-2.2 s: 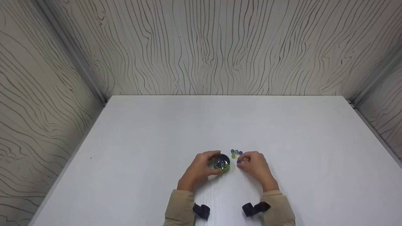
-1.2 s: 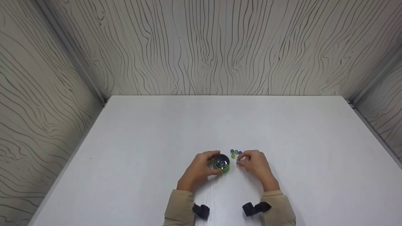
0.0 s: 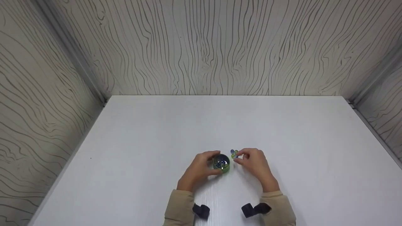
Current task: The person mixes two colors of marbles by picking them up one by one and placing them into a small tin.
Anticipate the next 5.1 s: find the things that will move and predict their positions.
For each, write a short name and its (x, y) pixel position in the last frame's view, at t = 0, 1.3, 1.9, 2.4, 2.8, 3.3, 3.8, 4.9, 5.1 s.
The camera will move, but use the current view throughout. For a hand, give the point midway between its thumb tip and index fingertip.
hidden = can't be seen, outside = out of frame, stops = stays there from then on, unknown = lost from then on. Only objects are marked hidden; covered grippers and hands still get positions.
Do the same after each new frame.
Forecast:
blue glass marble: (236, 156) (231, 157) (228, 159) (227, 159) hidden hidden hidden hidden hidden
right hand: (240, 163) (234, 164) (232, 165) (231, 166) (231, 166) (233, 164) (240, 161) (245, 158) (245, 157)

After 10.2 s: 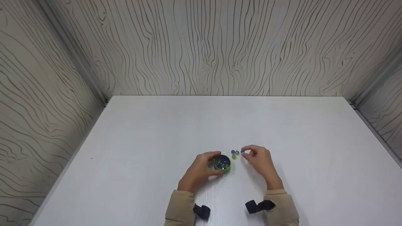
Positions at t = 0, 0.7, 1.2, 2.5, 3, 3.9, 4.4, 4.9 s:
blue glass marble: (242, 151) (241, 151) (240, 151) (234, 151) (232, 153) (229, 155) (228, 156) (225, 158)
right hand: (247, 157) (245, 157) (244, 157) (239, 159) (236, 160) (233, 161) (232, 163) (229, 164)

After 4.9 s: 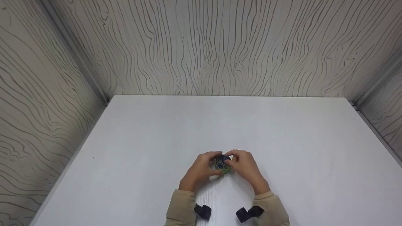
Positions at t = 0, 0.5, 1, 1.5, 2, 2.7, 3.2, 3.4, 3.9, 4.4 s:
right hand: (230, 164) (232, 163) (236, 161) (239, 159) (243, 156) stops

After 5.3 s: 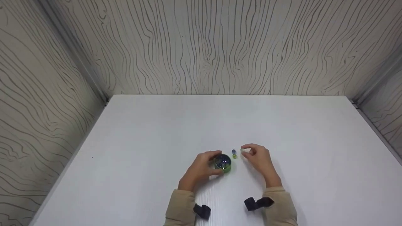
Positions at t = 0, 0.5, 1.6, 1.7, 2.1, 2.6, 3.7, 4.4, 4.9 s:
pale green glass marble: (242, 150) (242, 149) (238, 149) (237, 149) (236, 151) (234, 151) (231, 154) (229, 154) (228, 156)
right hand: (247, 156) (246, 155) (242, 155) (242, 155) (240, 157) (239, 158) (235, 159) (234, 160) (232, 162)

